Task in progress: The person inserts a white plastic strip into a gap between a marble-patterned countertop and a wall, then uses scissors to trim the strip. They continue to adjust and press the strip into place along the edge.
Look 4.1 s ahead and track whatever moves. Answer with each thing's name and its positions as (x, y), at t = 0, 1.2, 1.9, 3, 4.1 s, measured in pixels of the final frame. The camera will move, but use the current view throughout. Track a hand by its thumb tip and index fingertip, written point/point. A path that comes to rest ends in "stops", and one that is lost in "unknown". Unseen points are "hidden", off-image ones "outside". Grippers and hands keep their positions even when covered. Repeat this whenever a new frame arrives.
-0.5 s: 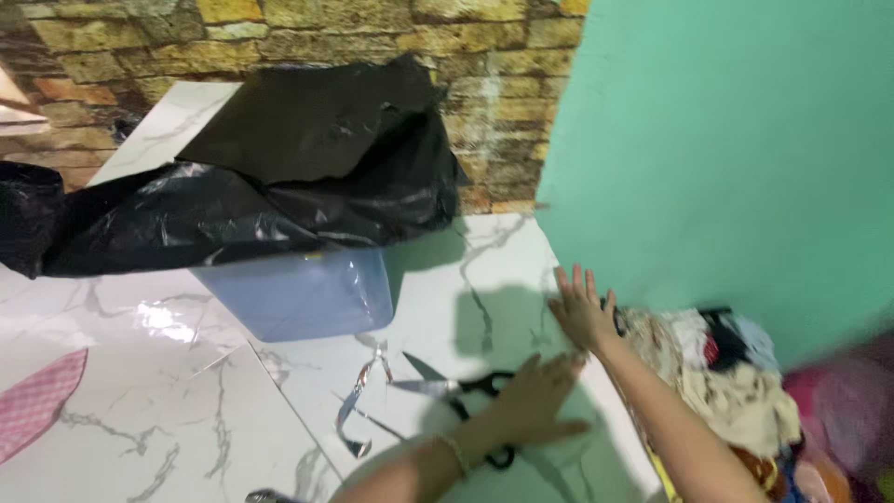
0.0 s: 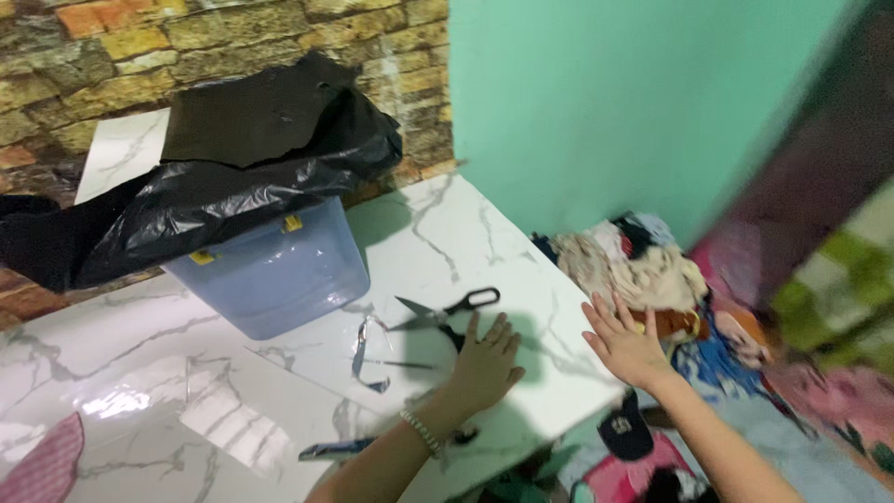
left hand: (521, 372)/(514, 335) (389, 466)/(390, 421) (536, 344)/(519, 307) (502, 252)/(486, 231) (469, 250)/(456, 224)
right hand: (586, 337)/(587, 303) (520, 393)/(522, 355) (536, 392)/(536, 357) (587, 420)/(556, 410) (637, 338)/(627, 332)

